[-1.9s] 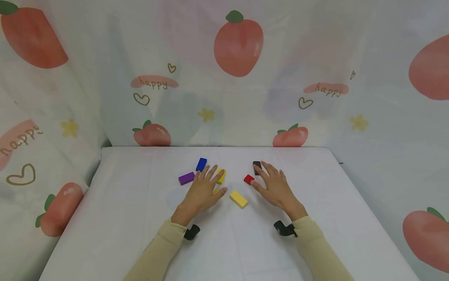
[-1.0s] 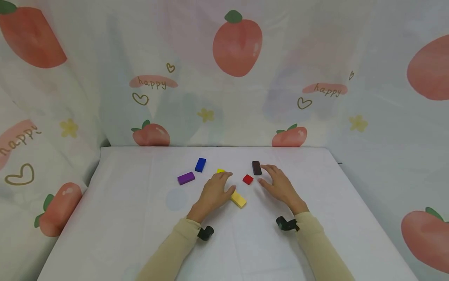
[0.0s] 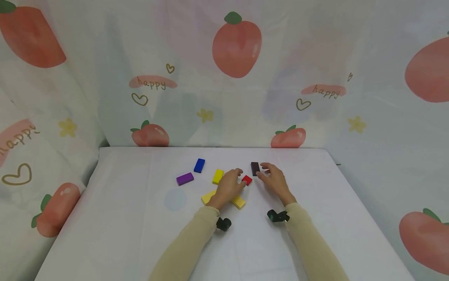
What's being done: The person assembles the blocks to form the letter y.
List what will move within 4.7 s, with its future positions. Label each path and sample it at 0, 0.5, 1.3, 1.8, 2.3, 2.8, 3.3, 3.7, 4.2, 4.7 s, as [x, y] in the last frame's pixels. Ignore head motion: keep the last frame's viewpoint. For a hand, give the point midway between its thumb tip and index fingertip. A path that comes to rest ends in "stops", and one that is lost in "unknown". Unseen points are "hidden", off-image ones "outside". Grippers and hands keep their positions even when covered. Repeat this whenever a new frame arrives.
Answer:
small red square block: [247, 180] [247, 180] [245, 180] [239, 179] [236, 182] [232, 182] [228, 184] [224, 191] [220, 202] [217, 207]
dark brown rectangular block: [255, 169] [255, 168] [257, 168] [256, 170] [255, 172] [252, 176] [249, 182] [245, 190] [239, 201] [236, 208]
left hand: [252, 176] [255, 178] [253, 180] [247, 180] [244, 182] [240, 182] [235, 185] [233, 192] [228, 202] [226, 207]
right hand: [266, 168] [265, 167] [265, 169] [266, 170] [265, 173] [261, 177] [259, 182] [254, 191] [248, 202] [244, 209]

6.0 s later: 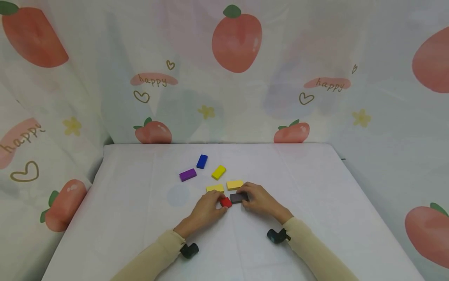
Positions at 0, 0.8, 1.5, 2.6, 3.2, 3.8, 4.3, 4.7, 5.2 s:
small red square block: [225, 202] [229, 204] [230, 205] [234, 206] stops
left hand: [234, 202] [237, 203] [237, 200] [242, 201] stops
right hand: [248, 198] [246, 196] [250, 193] [251, 192] [253, 182] [244, 181] [240, 182] [238, 184] [241, 180]

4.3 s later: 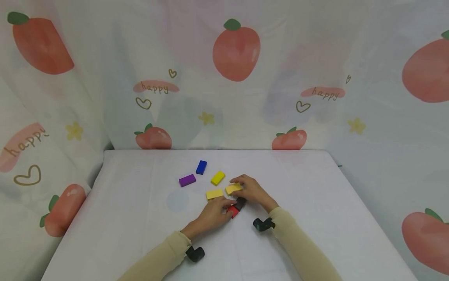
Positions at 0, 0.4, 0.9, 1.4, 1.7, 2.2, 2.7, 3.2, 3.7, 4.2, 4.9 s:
pale yellow rectangular block: [234, 189] [233, 189] [236, 185] [242, 185] [245, 186] [252, 188] [255, 189] [253, 189] stops
right hand: [239, 187] [237, 189] [240, 185] [245, 185] [249, 187] [256, 189] [259, 190] [257, 191] [256, 190] [261, 186] [259, 188]

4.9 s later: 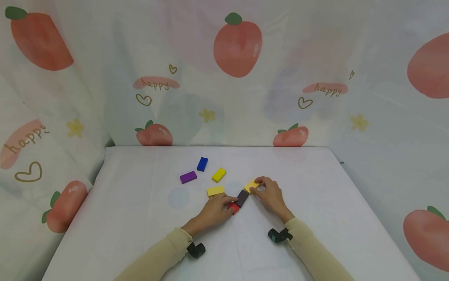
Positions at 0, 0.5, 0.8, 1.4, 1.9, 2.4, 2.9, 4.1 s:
right hand: [261, 185] [258, 185] [258, 185] [257, 186] [256, 192] [253, 195] [251, 199] [249, 201]

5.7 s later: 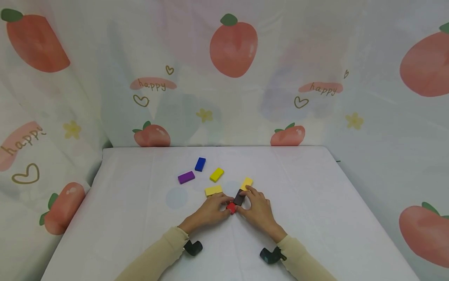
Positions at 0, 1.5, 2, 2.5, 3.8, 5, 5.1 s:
left hand: [240, 205] [226, 191] [220, 187] [221, 188] [221, 191] [220, 195] [220, 195]

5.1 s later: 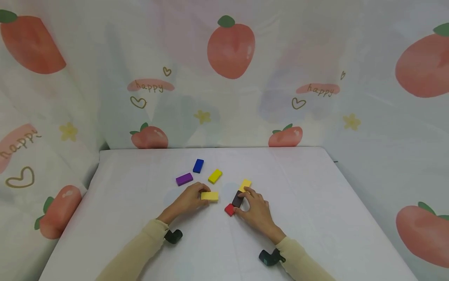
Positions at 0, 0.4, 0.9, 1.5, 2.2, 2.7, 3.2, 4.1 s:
pale yellow rectangular block: [210, 197] [211, 198] [215, 200] [220, 200] stops
left hand: [218, 197] [220, 198] [223, 199] [228, 199] [229, 194] [229, 196] [228, 195] [219, 180]

